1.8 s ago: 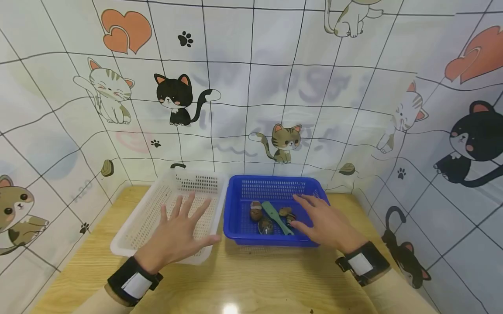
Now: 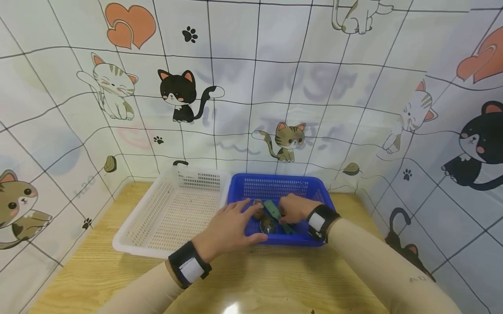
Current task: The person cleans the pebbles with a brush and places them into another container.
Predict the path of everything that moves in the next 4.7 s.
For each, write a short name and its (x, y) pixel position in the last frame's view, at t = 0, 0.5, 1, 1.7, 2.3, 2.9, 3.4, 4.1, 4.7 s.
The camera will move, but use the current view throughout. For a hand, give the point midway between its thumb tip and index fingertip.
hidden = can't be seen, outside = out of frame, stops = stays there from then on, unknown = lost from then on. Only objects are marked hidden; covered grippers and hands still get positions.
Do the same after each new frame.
green scrub brush: (278, 216) (278, 217) (276, 213) (273, 211) (278, 212) (285, 207) (288, 203) (296, 199) (296, 200)
left hand: (267, 221) (271, 224) (277, 225) (279, 226) (268, 223) (247, 217) (234, 211) (215, 209) (242, 205)
right hand: (284, 222) (285, 224) (282, 226) (285, 223) (291, 216) (294, 203) (297, 204) (304, 205) (304, 207)

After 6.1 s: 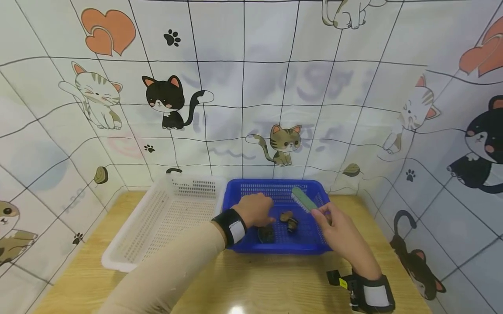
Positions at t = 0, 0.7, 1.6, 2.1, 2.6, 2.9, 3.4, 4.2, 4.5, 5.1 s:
green scrub brush: (308, 204) (309, 205) (311, 206) (312, 206) (312, 205) (311, 205) (310, 205) (303, 205) (300, 206) (294, 208)
mottled gray-brown pebble: (266, 234) (266, 234) hidden hidden hidden hidden hidden (251, 204) (244, 206) (247, 211)
left hand: (274, 218) (274, 232) (276, 233) (285, 225) (274, 236) (275, 230) (280, 219) (263, 205) (256, 207) (255, 210)
right hand: (318, 213) (319, 214) (322, 214) (322, 214) (322, 214) (321, 213) (320, 211) (313, 212) (310, 213) (303, 213)

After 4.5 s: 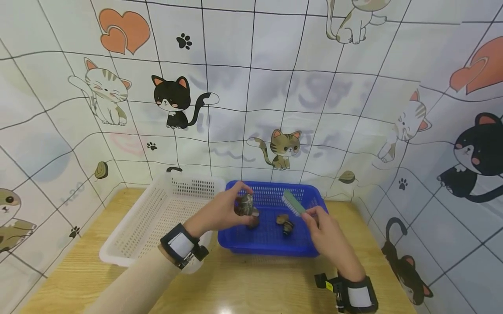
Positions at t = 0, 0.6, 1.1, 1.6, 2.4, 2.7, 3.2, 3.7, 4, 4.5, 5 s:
green scrub brush: (298, 208) (292, 209) (289, 206) (285, 205) (277, 207) (276, 208) (271, 211) stops
mottled gray-brown pebble: (245, 205) (248, 209) (255, 209) (253, 208) (249, 207) (249, 207) (249, 207) (249, 209) (250, 209) (247, 206) (252, 210)
right hand: (307, 215) (301, 215) (297, 208) (291, 206) (283, 209) (281, 210) (275, 212) stops

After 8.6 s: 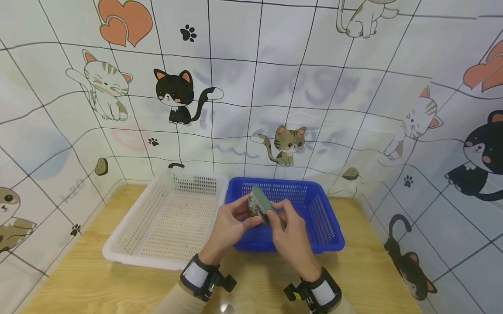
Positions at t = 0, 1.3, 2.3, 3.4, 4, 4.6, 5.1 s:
mottled gray-brown pebble: (255, 208) (255, 206) (258, 206) (255, 204) (256, 204) (248, 200) (253, 205)
right hand: (272, 210) (274, 210) (278, 208) (278, 217) (277, 209) (273, 220) (280, 215)

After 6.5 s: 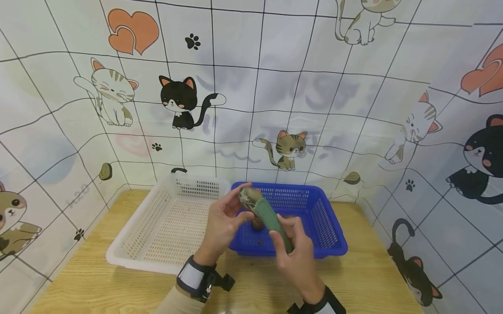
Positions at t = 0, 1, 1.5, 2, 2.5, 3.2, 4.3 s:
green scrub brush: (272, 223) (278, 222) (268, 215) (277, 208) (271, 218) (280, 207) (283, 209)
mottled gray-brown pebble: (250, 199) (254, 204) (254, 203) (254, 203) (250, 200) (258, 208) (250, 203)
left hand: (256, 200) (258, 203) (264, 210) (252, 201) (255, 203) (263, 207) (253, 201)
right hand: (277, 227) (281, 225) (274, 218) (281, 213) (275, 221) (284, 210) (288, 213)

